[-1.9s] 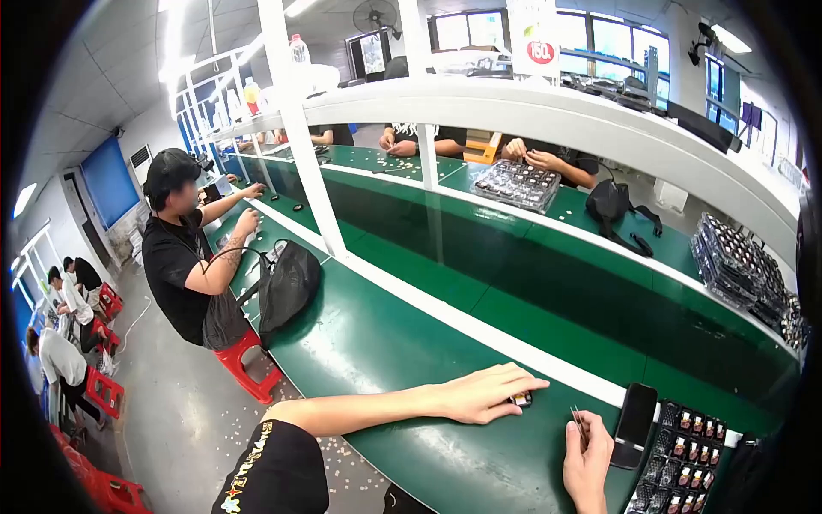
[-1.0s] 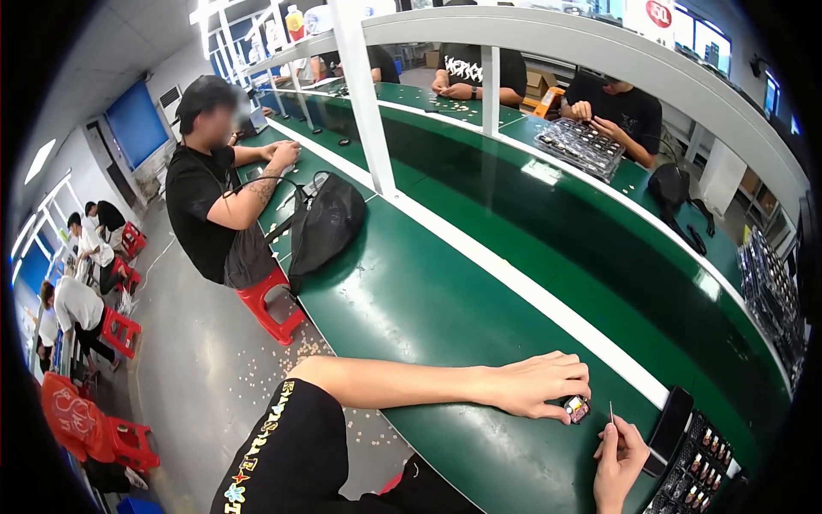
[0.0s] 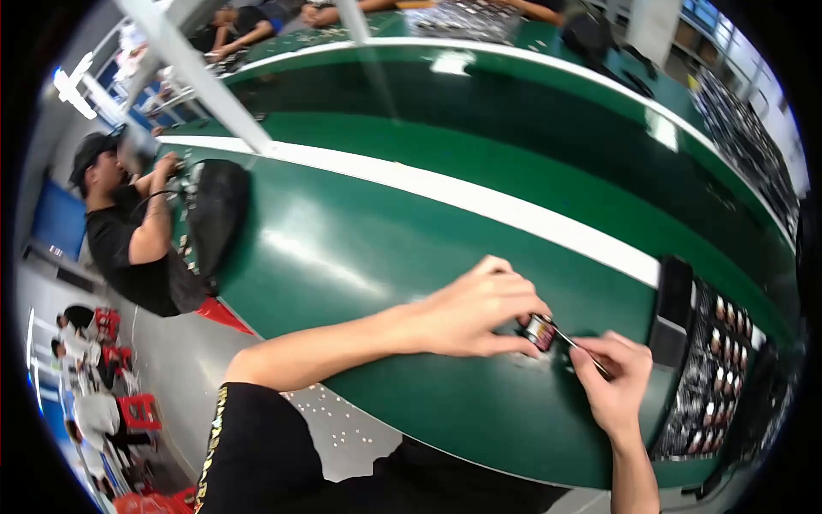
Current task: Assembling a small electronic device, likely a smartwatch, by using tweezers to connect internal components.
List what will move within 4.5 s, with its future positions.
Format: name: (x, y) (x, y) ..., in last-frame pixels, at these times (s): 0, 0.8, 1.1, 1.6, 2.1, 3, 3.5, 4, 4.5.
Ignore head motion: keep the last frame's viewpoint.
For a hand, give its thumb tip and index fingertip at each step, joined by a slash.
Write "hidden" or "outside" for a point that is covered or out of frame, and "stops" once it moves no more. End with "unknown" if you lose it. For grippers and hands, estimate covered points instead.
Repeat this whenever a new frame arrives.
metal tweezers: (581, 351) (568, 344) (569, 341) (570, 341) (570, 341) (568, 346) (564, 349) (564, 352) (577, 338)
left hand: (530, 355)/(548, 316) (508, 359)/(536, 309) (510, 355)/(536, 307) (516, 349)/(536, 308) (509, 349)/(536, 305) (500, 361)/(525, 315) (509, 355)/(528, 322) (504, 359)/(523, 322) (509, 356)/(535, 314)
right hand: (574, 351)/(576, 344) (565, 345)/(564, 342) (565, 339)/(564, 330) (565, 340)/(564, 334) (565, 342)/(566, 335) (563, 348)/(561, 335) (563, 350)/(561, 343) (561, 350)/(559, 348) (575, 341)/(575, 330)

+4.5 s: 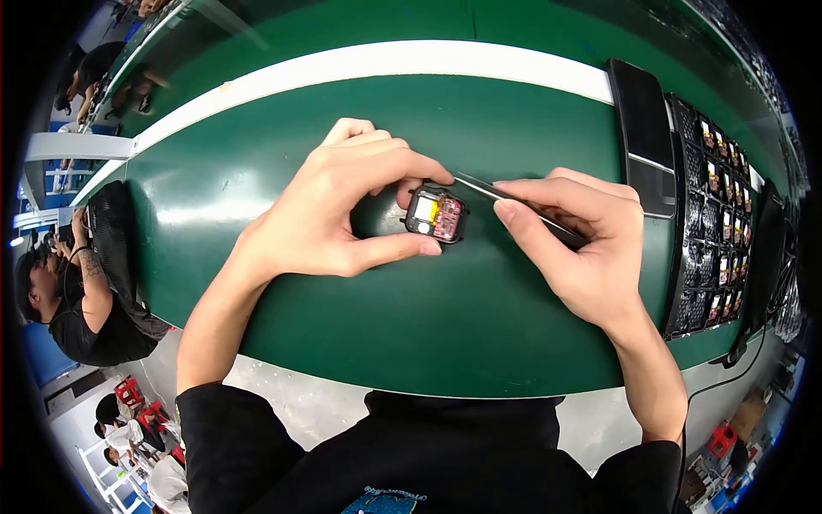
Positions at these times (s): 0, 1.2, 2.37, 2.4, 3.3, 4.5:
metal tweezers: (511, 203) (584, 186) (546, 254) (552, 254) (581, 236) (500, 236)
open smartwatch case with red circuit board: (435, 215) (549, 189) (713, 229) stops
open smartwatch case with red circuit board: hidden (101, 107) hidden hidden (272, 408) (406, 225)
left hand: (425, 253)/(438, 186) (406, 266)/(433, 218) (283, 82)/(276, 64) (263, 73)/(256, 54) (452, 246)/(476, 218) (416, 269)/(432, 200)
right hand: (509, 208)/(505, 193) (539, 217)/(579, 166) (533, 258)/(545, 223) (535, 256)/(547, 221) (559, 231)/(565, 209) (488, 235)/(481, 220)

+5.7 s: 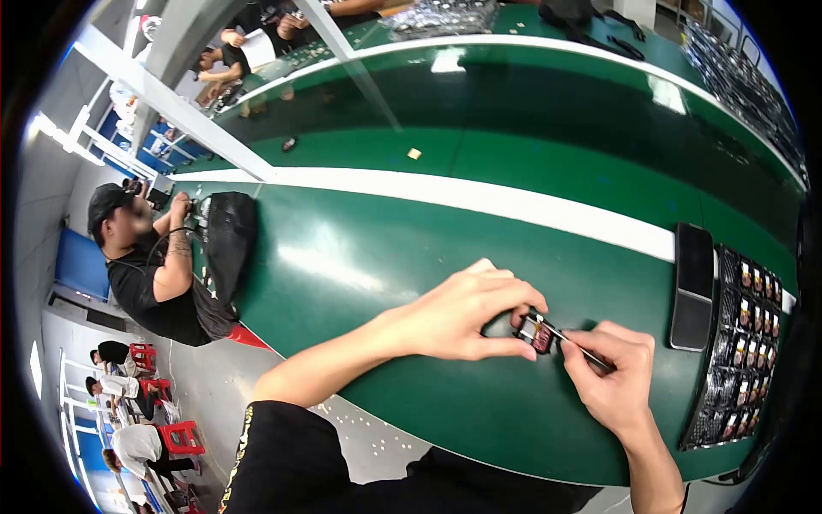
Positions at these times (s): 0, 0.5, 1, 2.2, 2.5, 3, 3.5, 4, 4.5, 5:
metal tweezers: (575, 347) (573, 338) (559, 332) (568, 349) (567, 348) (566, 352) (567, 348) (594, 335) (570, 333) (565, 331)
left hand: (527, 358)/(542, 312) (518, 350)/(529, 311) (522, 358)/(533, 314) (505, 362)/(525, 319) (506, 363)/(524, 322) (509, 365)/(523, 327) (509, 356)/(523, 321) (527, 363)/(533, 325) (522, 357)/(544, 314) (524, 362)/(555, 315)
right hand: (568, 344)/(568, 331) (564, 339)/(564, 320) (565, 342)/(564, 326) (564, 348)/(561, 338) (563, 348)/(560, 337) (560, 353)/(559, 341) (560, 348)/(559, 337) (587, 336)/(589, 325) (550, 355)/(563, 324) (542, 359)/(560, 325)

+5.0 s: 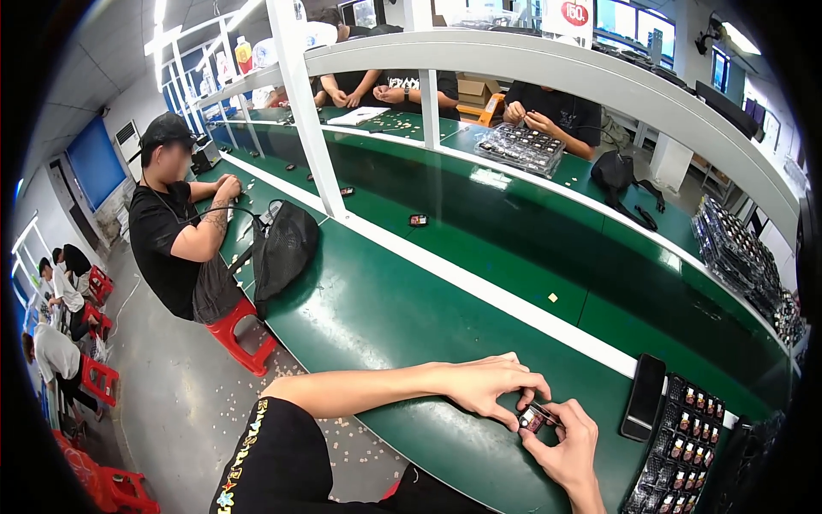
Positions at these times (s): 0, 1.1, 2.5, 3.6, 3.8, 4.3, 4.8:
metal tweezers: (547, 415) (688, 464) (564, 428) (547, 417) (547, 415) (555, 427) (552, 430)
open smartwatch case with red circuit board: (532, 419) (673, 476) stops
open smartwatch case with red circuit board: (417, 220) (490, 271) (537, 408) (536, 408) (537, 407) (531, 411) (528, 413)
left hand: (513, 431)/(542, 403) (473, 271)/(484, 253) (508, 430)/(533, 399) (511, 433)/(530, 398) (512, 433)/(531, 397) (502, 435)/(524, 400) (501, 436)/(524, 402)
right hand: (525, 433)/(544, 410) (670, 463)/(689, 463) (559, 427)/(559, 415) (552, 430)/(557, 414) (550, 428)/(555, 408) (551, 429)/(551, 416) (549, 431)/(547, 420)

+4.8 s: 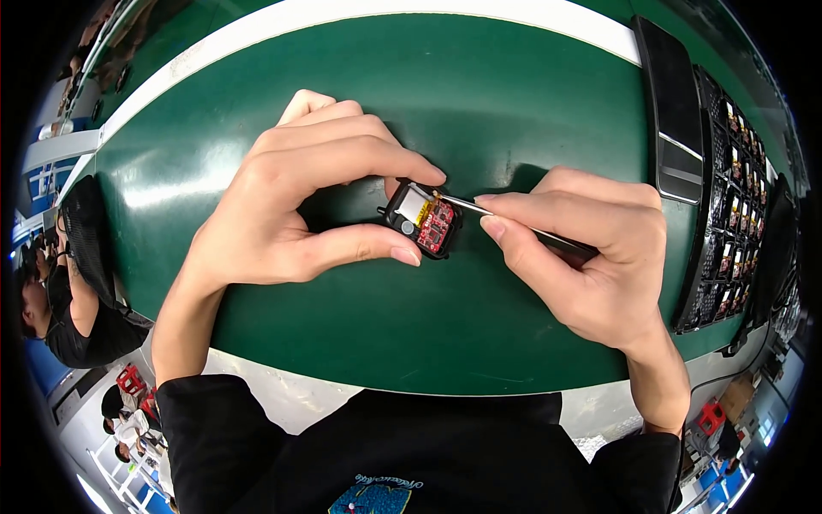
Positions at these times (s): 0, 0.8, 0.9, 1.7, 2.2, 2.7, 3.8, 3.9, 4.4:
metal tweezers: (507, 224) (506, 227) (507, 228) (514, 199) (503, 227) (690, 286) (549, 205) (535, 198) (551, 219)
open smartwatch case with red circuit board: (421, 220) (424, 223) (421, 221) (446, 220) (464, 231) (688, 284) (712, 305) stops
open smartwatch case with red circuit board: (123, 76) (123, 76) (123, 76) (123, 76) (123, 76) hidden (454, 178) (456, 178) (460, 204)
left hand: (403, 276)/(415, 178) (408, 271)/(413, 187) (407, 272)/(412, 188) (432, 255)/(452, 183) (427, 258)/(463, 179) (166, 49)/(154, 32) (415, 213)/(444, 141) (412, 213)/(445, 141) (433, 246)/(460, 160)
right hand: (502, 224)/(483, 204) (500, 229)/(492, 216) (500, 229)/(492, 216) (509, 217)/(514, 185) (465, 253)/(487, 199) (658, 293)/(701, 268) (542, 212)/(538, 194) (525, 209)/(517, 186) (545, 221)/(538, 207)

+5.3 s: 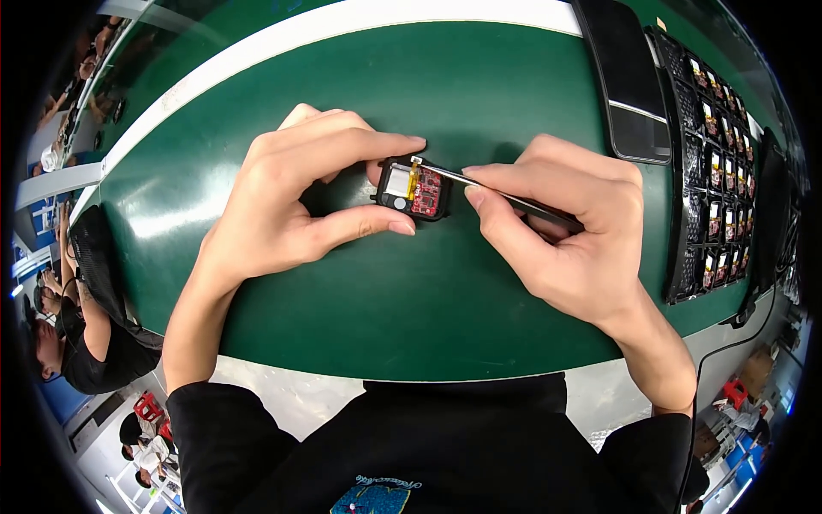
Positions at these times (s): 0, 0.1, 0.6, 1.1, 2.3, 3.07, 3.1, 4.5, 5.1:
metal tweezers: (491, 191) (491, 194) (449, 178) (481, 200) (482, 211) (480, 185) (472, 189) (672, 62) (545, 167)
open smartwatch case with red circuit board: (412, 190) (412, 190) (398, 195) (389, 209) (397, 217) (360, 224) (349, 233) (683, 69) (708, 56)
open smartwatch case with red circuit board: (118, 109) (118, 109) (118, 109) (118, 109) (118, 109) (118, 109) (118, 109) (177, 64) (408, 159)
left hand: (400, 236)/(413, 153) (401, 231)/(407, 151) (395, 243)/(400, 154) (384, 259)/(399, 167) (393, 256)/(401, 177) (398, 239)/(420, 163) (401, 245)/(428, 164) (175, 68)/(164, 52) (439, 192)/(439, 93)
right hand: (483, 192)/(473, 170) (485, 194)/(476, 168) (480, 194)/(462, 169) (479, 207)/(466, 184) (478, 212)/(464, 197) (460, 225)/(465, 173) (452, 235)/(458, 174) (651, 61)/(680, 78) (512, 189)/(531, 172)

